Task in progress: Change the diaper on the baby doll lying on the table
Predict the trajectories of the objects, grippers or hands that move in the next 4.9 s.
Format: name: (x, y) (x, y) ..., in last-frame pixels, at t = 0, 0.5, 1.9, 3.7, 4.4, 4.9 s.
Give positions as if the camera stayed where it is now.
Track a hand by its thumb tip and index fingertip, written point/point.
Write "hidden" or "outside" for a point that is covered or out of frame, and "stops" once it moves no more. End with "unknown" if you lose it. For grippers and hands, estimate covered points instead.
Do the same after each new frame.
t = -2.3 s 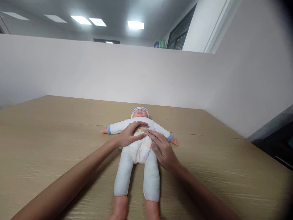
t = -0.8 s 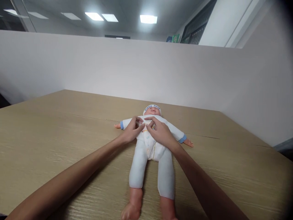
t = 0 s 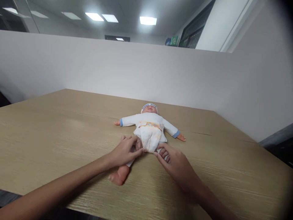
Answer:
baby doll in white outfit: (150, 124) (150, 124) (150, 124) (149, 125) outside outside
white diaper with orange print: (150, 137) (150, 137) (149, 138) (151, 138) (155, 208) outside
left hand: (146, 150)/(140, 150) (147, 148)/(140, 149) (146, 148)/(140, 141) (136, 123)/(134, 117) unknown
right hand: (156, 153)/(157, 155) (153, 153)/(152, 152) (154, 148)/(155, 148) (165, 124)/(164, 121) outside outside

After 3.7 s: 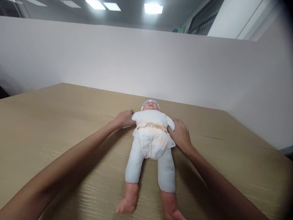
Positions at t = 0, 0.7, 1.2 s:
white diaper with orange print: (152, 141) outside hidden
right hand: (169, 126)/(168, 122) outside outside

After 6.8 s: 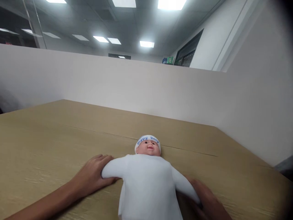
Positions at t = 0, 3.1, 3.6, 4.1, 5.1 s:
baby doll in white outfit: (149, 199) (150, 139) stops

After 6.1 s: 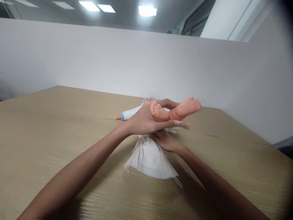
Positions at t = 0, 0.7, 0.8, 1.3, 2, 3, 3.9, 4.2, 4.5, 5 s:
baby doll in white outfit: (150, 118) (153, 123) (153, 123) (152, 121) (152, 128) stops
white diaper with orange print: (150, 156) (152, 156) (152, 156) (152, 156) (152, 156) (152, 126) (152, 143) (152, 146) stops
left hand: (183, 125)/(182, 114) (142, 158)/(148, 147) (134, 158)/(144, 149) (119, 161)/(141, 152) (134, 167)/(142, 155) (149, 110)/(144, 115) (149, 118)/(149, 116) (172, 136)/(166, 129) (173, 142)/(165, 128) (171, 143)/(165, 128)
right hand: (154, 131)/(150, 132) (179, 158)/(166, 148) (180, 160)/(166, 155) (180, 160)/(166, 159) (176, 162)/(165, 157) unknown

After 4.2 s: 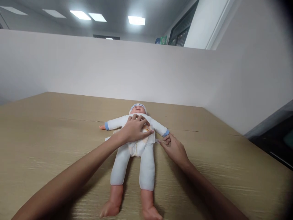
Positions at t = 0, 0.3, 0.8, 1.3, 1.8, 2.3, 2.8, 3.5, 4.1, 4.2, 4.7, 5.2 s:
left hand: (154, 131)/(150, 127) (154, 137)/(149, 126) (153, 139)/(149, 126) (153, 138)/(149, 126) (147, 134)/(148, 123) (117, 135)/(112, 134) (119, 124)/(115, 131) (129, 122)/(127, 124) (127, 161)/(124, 161) (131, 156)/(124, 155) (131, 152)/(128, 153) (131, 152)/(129, 151)
right hand: (160, 140)/(165, 141) (159, 141)/(166, 146) (158, 143)/(164, 146) (154, 128)/(159, 135) (151, 136)/(146, 130) (134, 130)/(131, 128) (123, 129)/(125, 125) (132, 124)/(128, 118) (143, 163)/(143, 165) (142, 157)/(144, 160) (138, 157)/(139, 154) (137, 160)/(137, 151)

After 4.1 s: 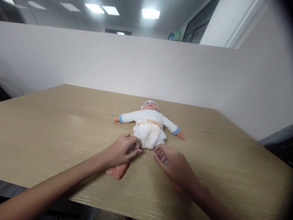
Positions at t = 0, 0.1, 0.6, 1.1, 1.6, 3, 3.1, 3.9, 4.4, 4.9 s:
left hand: (141, 151)/(139, 151) (144, 147)/(138, 146) (145, 144)/(141, 144) (144, 144)/(142, 143) (144, 143)/(140, 138) (145, 138)/(142, 139) (145, 138)/(142, 139) (144, 138)/(141, 138) (131, 129)/(133, 122) (134, 120)/(134, 112)
right hand: (155, 155)/(155, 156) (154, 150)/(156, 152) (150, 150)/(151, 147) (149, 151)/(149, 144) (151, 147)/(155, 143) (154, 145)/(156, 146) (152, 146)/(155, 149) (156, 145)/(155, 146) (169, 139)/(170, 131) (164, 124)/(166, 118)

